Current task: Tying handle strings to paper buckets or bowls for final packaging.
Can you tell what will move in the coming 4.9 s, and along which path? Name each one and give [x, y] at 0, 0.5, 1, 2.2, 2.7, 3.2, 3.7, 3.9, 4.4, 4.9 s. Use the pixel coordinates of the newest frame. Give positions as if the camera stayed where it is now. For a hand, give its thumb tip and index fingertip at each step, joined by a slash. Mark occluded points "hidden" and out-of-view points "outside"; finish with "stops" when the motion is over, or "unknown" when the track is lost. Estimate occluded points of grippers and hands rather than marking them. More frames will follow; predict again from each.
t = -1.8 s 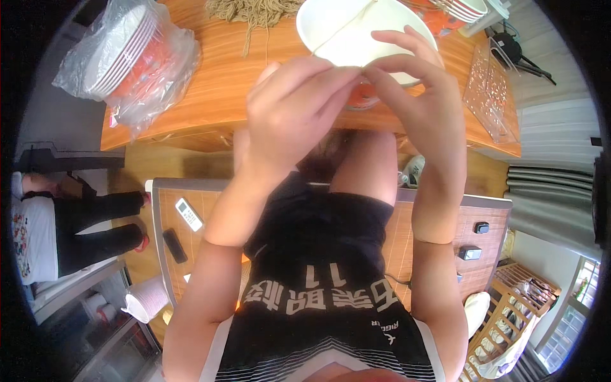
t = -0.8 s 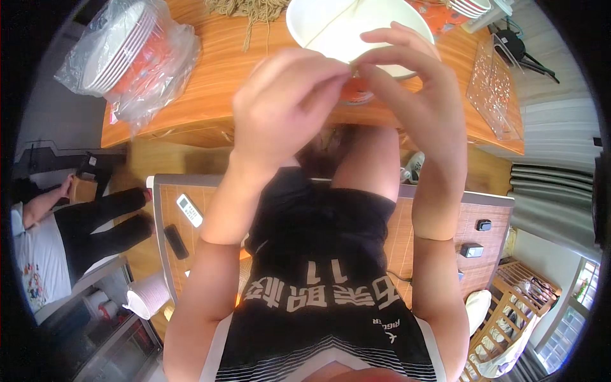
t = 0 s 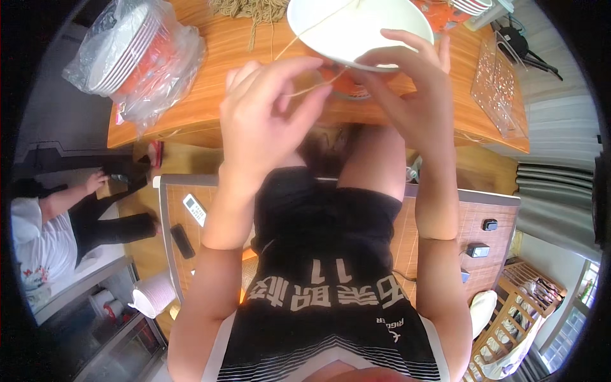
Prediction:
orange paper bucket with white interior: [359, 33] [363, 28] [356, 21] [359, 27] [363, 29] [364, 31] [368, 32] [366, 30] [350, 29] [342, 29]
tan twine handle string: [294, 43] [294, 45] [302, 51] [323, 76] [343, 66] [349, 65] [334, 30] [334, 28] [323, 25] [317, 24]
left hand: [316, 89]/[318, 65] [327, 85]/[325, 75] [335, 82]/[333, 74] [328, 56]/[325, 56] [336, 67]/[333, 65] [341, 77]/[338, 72] [342, 82]/[343, 71] [341, 77]/[343, 66] [328, 67]/[336, 58] [331, 67]/[340, 61]
right hand: [367, 73]/[366, 66] [371, 50]/[363, 38] [374, 58]/[373, 48] [349, 73]/[337, 69] [339, 81]/[337, 67] [356, 85]/[369, 74] [359, 81]/[367, 69] [361, 79]/[363, 64] [357, 74]/[364, 61] [361, 71]/[382, 58]

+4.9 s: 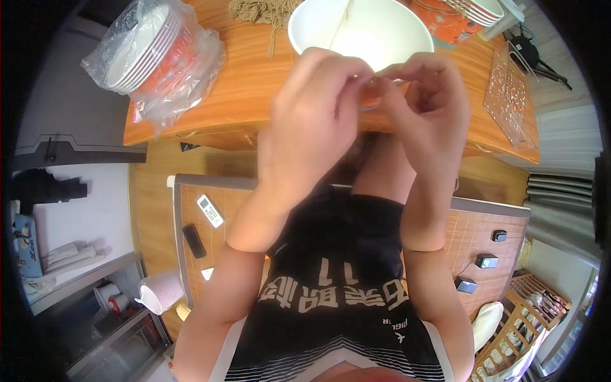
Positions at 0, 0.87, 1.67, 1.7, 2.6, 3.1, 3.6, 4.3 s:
tan twine handle string: [336, 34] [341, 29] [362, 26] [362, 24] [335, 52] [322, 67] [325, 69] [326, 30]
left hand: [350, 77]/[358, 71] [353, 82]/[370, 74] [350, 72]/[358, 68] [350, 72]/[356, 68] [322, 58]/[325, 58] [316, 69]/[306, 50] [319, 79]/[324, 58] [329, 80]/[330, 68]
right hand: [379, 82]/[399, 70] [389, 78]/[409, 70] [377, 78]/[396, 73] [375, 80]/[392, 72] [370, 85]/[372, 72] [373, 93]/[382, 71] [361, 89]/[368, 67] [356, 82]/[354, 75]

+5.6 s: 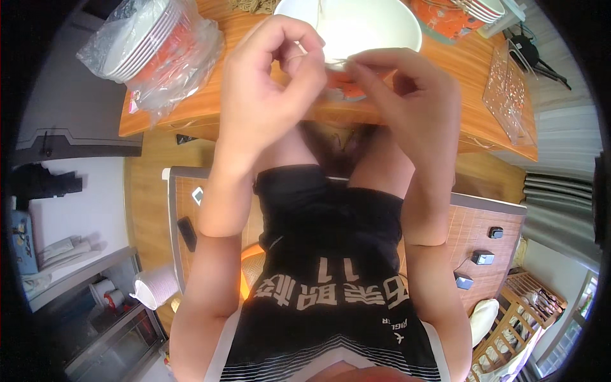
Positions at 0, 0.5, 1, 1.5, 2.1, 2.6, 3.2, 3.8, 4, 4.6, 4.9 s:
orange paper bucket with white interior: [348, 36] [347, 38] [361, 38] [352, 39] [390, 48] hidden outside outside stops
tan twine handle string: [327, 59] [344, 60] [328, 38] [318, 43] outside hidden outside outside stops
left hand: [320, 64]/[316, 51] [325, 63]/[328, 52] [313, 24]/[307, 27] [295, 48]/[294, 45] [292, 87]/[290, 77] unknown
right hand: [355, 71]/[358, 62] [361, 71]/[362, 62] [360, 78]/[367, 62] [343, 77]/[350, 65] [421, 125]/[427, 113] unknown

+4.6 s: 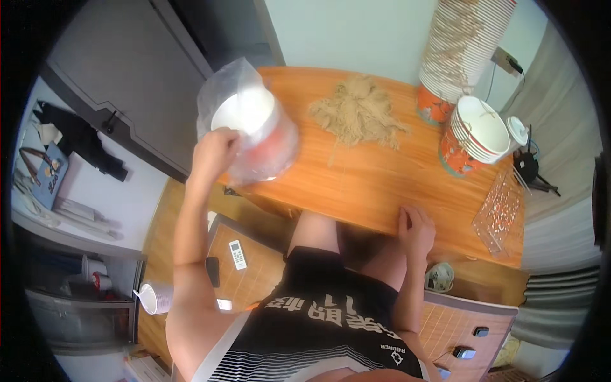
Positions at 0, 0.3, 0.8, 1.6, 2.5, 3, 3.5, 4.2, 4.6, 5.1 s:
orange paper bucket with white interior: [243, 117] [246, 116] [246, 112] [240, 101] [274, 94] [420, 200] [415, 189] [410, 198] stops
tan twine handle string: hidden hidden hidden hidden hidden hidden [336, 158] [346, 245] [338, 217] [335, 215]
left hand: [237, 139]/[235, 140] [229, 136]/[229, 136] [223, 133]/[222, 131] [210, 103]/[207, 98] [247, 148]/[233, 143] [370, 204]/[373, 193] [336, 186]/[343, 181] [339, 247]/[337, 241] [348, 257]/[349, 252] [350, 250]/[349, 247]
right hand: [406, 212]/[406, 207] [404, 212]/[405, 208] [404, 211]/[406, 207] [407, 212]/[408, 208] [403, 213]/[412, 202] [408, 230]/[431, 206] [400, 224]/[421, 195] [355, 263]/[369, 240] [354, 261]/[356, 250] [363, 252]/[368, 241]

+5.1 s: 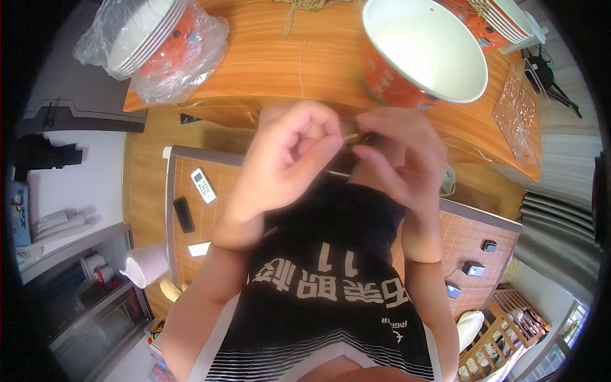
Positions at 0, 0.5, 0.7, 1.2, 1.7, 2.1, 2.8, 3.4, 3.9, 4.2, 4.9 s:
tan twine handle string: [303, 88] [304, 94] [305, 93] [307, 92] [307, 89] [311, 90] [308, 79] [301, 75] [302, 73] [301, 72] [390, 70]
left hand: [338, 142]/[336, 139] [342, 155]/[336, 145] [342, 148]/[341, 137] [333, 133]/[337, 123] [334, 144]/[336, 133] [353, 145]/[359, 136] [370, 115]/[370, 105] [376, 81]/[371, 73] [379, 78]/[375, 71] [382, 79]/[378, 70] [376, 83]/[370, 72]
right hand: [361, 143]/[369, 122] [352, 148]/[358, 136] [352, 144]/[360, 133] [353, 134]/[359, 126] [355, 147]/[357, 131] [372, 145]/[372, 151] [433, 100]/[435, 92] [411, 95]/[411, 84] [409, 95]/[410, 85] [440, 61]/[432, 50] [418, 67]/[412, 59]

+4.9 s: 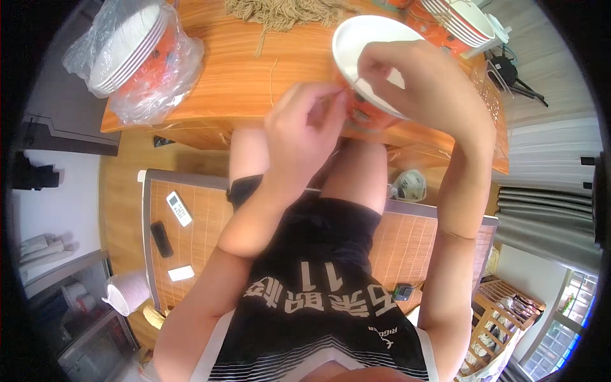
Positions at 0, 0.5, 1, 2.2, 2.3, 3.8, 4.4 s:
orange paper bucket with white interior: [382, 69] [385, 60] [376, 51] [365, 52] [365, 52] [375, 41] [368, 42]
tan twine handle string: [351, 84] hidden hidden [333, 94] [335, 94] hidden [353, 81]
left hand: [339, 97]/[333, 87] [342, 105]/[345, 99] [360, 95]/[357, 99] [313, 83]/[311, 79] [313, 83]/[311, 79] [333, 95]/[335, 81] [342, 92]/[342, 79]
right hand: [377, 78]/[372, 71] [353, 101]/[357, 94] [358, 112]/[363, 106] [341, 100]/[332, 92] [342, 102]/[332, 93] [357, 107]/[357, 85] [360, 87]/[363, 77]

